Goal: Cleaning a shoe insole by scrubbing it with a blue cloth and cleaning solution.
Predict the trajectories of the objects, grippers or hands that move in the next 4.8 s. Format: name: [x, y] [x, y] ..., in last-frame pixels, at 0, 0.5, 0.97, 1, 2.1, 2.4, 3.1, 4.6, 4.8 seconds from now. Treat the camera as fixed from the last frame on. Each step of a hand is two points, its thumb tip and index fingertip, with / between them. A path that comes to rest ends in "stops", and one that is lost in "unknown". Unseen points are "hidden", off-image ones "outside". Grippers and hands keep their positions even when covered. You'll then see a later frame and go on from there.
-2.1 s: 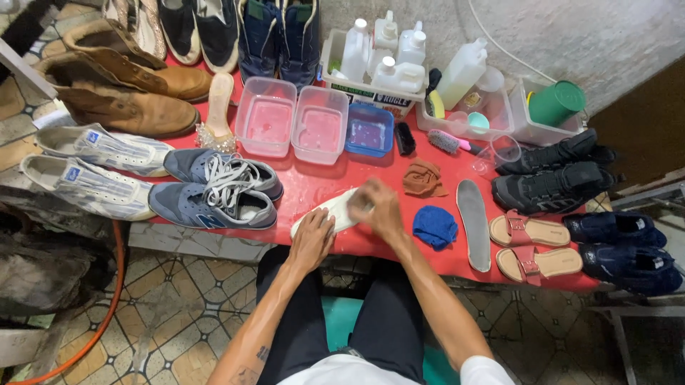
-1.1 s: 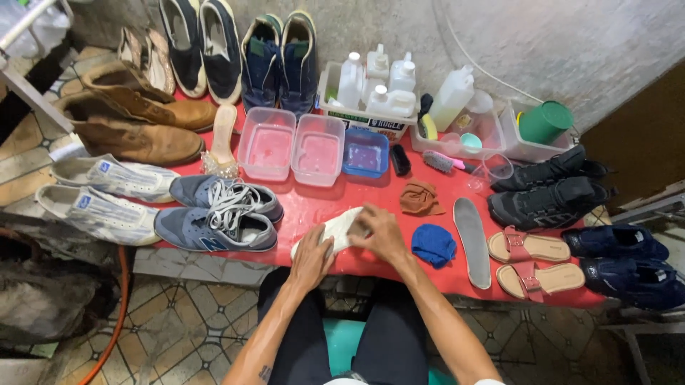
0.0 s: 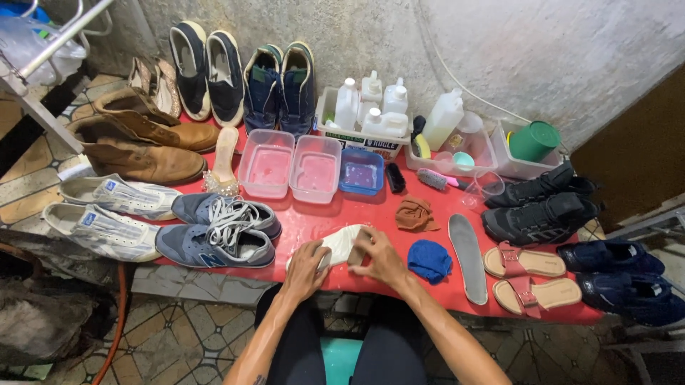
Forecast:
wooden scrub brush: [359, 249] [376, 236] [359, 252] [362, 249] [354, 247] [351, 245] [358, 234] [370, 239] [368, 242]
right hand: [351, 270]/[353, 244] [364, 248]/[375, 229] [353, 267]/[358, 243] [352, 271]/[356, 246] [344, 266]/[349, 242] [343, 266]/[346, 241] [346, 245]/[355, 225] [359, 251]/[368, 233] [360, 259]/[365, 237]

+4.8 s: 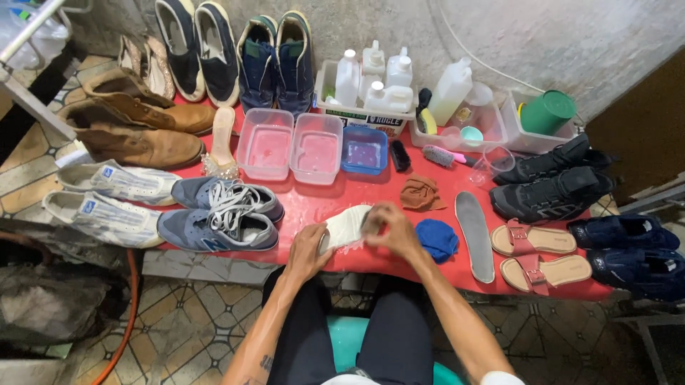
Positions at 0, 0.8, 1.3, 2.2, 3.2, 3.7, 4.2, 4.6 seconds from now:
white insole: [337, 231] [337, 229] [336, 230] [332, 232] [331, 232] [329, 232] [324, 236] [325, 238]
wooden scrub brush: [372, 224] [367, 226] [365, 229] [345, 218] [350, 222] [338, 241] [336, 229] [331, 240]
left hand: [333, 250]/[327, 237] [334, 250]/[329, 235] [334, 249]/[327, 235] [332, 250]/[326, 236] [328, 253]/[326, 235] [318, 254]/[319, 236] stops
right hand: [364, 241]/[369, 219] [359, 243]/[363, 219] [355, 247]/[361, 224] [335, 227]/[344, 208] [340, 237]/[348, 216] [336, 263]/[334, 236] [335, 249]/[332, 223] [328, 265]/[325, 238]

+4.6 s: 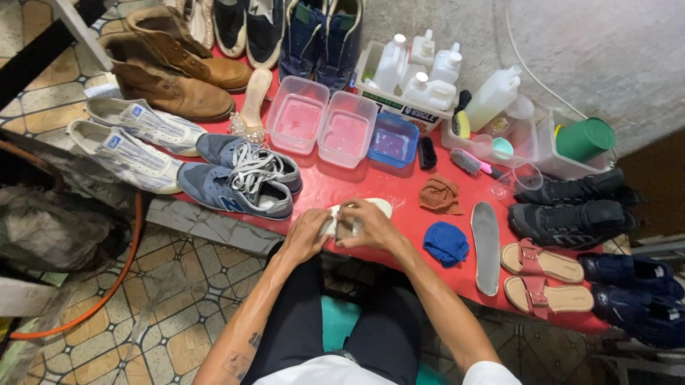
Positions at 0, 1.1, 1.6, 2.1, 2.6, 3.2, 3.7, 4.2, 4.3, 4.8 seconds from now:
white insole: [339, 220] [353, 217] [355, 217] [352, 218] [354, 217] [354, 218] [352, 219] [353, 218] [355, 217] [343, 220]
wooden scrub brush: [346, 224] [402, 184] [394, 181] stops
blue cloth: [445, 244] [445, 244] [445, 244] [369, 220] [365, 238] [338, 211] [350, 210] [385, 205] [394, 206] [368, 219]
right hand: [339, 247]/[340, 220] [385, 187]/[415, 184] [416, 226]/[447, 214] [366, 236]/[364, 216] [366, 250]/[360, 236] [347, 228]/[334, 211] [341, 236]/[341, 213] [372, 222]/[380, 204] [377, 217]/[388, 204] [384, 210]/[387, 197]

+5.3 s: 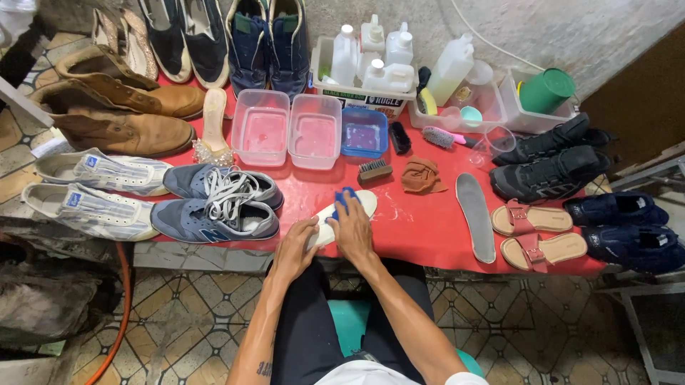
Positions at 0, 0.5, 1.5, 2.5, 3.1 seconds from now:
blue cloth: [344, 203] [359, 193] [375, 196] [420, 206] [437, 208]
left hand: [322, 246]/[318, 232] [321, 247]/[318, 232] [320, 248]/[318, 233] [324, 252]/[321, 227] [320, 246]/[335, 209]
right hand: [327, 218]/[336, 201] [362, 210]/[357, 200] [375, 212]/[370, 202] [422, 210]/[421, 197] [439, 214]/[441, 199]

